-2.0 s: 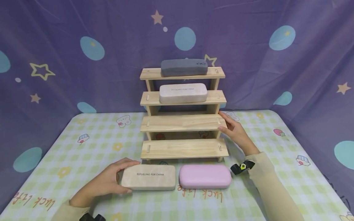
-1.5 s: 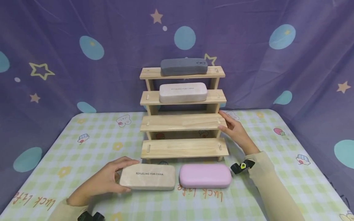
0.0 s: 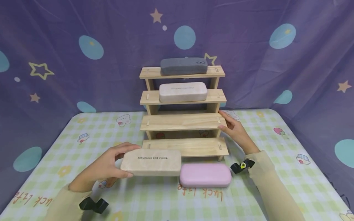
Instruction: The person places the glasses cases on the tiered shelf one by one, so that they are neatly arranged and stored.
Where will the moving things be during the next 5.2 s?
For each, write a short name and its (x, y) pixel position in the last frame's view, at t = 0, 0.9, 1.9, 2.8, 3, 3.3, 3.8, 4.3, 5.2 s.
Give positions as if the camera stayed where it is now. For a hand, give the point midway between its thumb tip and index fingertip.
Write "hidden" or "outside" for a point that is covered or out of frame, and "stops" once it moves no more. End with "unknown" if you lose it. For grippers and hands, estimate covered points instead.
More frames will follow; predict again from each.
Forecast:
beige glasses case: (151, 162) (165, 144) (177, 130) (182, 122) (183, 119) stops
left hand: (133, 160) (146, 143) (158, 130) (164, 122) (165, 120) stops

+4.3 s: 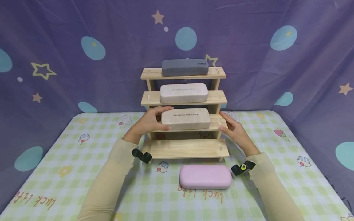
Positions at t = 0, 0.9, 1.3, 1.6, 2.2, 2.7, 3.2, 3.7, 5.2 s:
left hand: (168, 118) (167, 118) (167, 118) (164, 117) (153, 122) (152, 132) (159, 145) (167, 156) (185, 173)

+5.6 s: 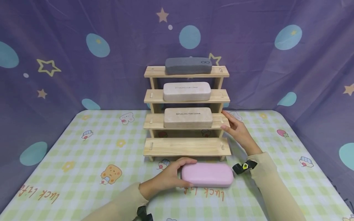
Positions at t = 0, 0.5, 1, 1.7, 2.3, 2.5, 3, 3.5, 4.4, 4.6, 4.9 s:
pink glasses case: (207, 175) (207, 175) (208, 175) (207, 175) (207, 177) (207, 177) (208, 175) (204, 170) (190, 152) (189, 150) (189, 148)
left hand: (191, 172) (191, 172) (191, 173) (191, 175) (190, 176) (190, 176) (191, 174) (186, 168) (174, 152) (174, 151) (173, 148)

